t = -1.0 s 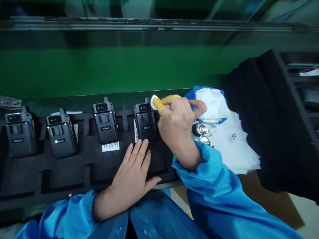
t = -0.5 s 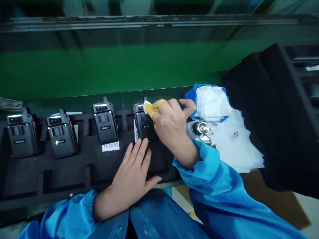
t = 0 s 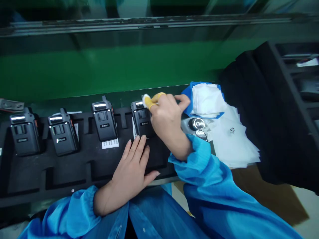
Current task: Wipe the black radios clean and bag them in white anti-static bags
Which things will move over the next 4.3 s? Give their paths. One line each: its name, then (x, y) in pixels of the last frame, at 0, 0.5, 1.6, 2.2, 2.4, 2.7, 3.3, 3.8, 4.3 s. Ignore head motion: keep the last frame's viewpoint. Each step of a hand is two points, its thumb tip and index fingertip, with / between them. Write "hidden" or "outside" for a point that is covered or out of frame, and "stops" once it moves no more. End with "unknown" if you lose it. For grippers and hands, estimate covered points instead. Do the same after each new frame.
small white cleaning wipe: (146, 100) (151, 120) (199, 118) (98, 104) (104, 107) (106, 100) (109, 104) (102, 103) (112, 105)
left hand: (157, 169)/(149, 146) (157, 168)/(149, 146) (131, 164)/(129, 145) (115, 159)/(113, 142) stops
right hand: (154, 103)/(151, 111) (156, 124)/(154, 131) (199, 120)/(203, 126) (104, 104)/(105, 110) (110, 106)/(112, 113) (111, 100)/(114, 108) (113, 104)/(116, 110) (108, 102)/(112, 109) (121, 107)/(122, 114)

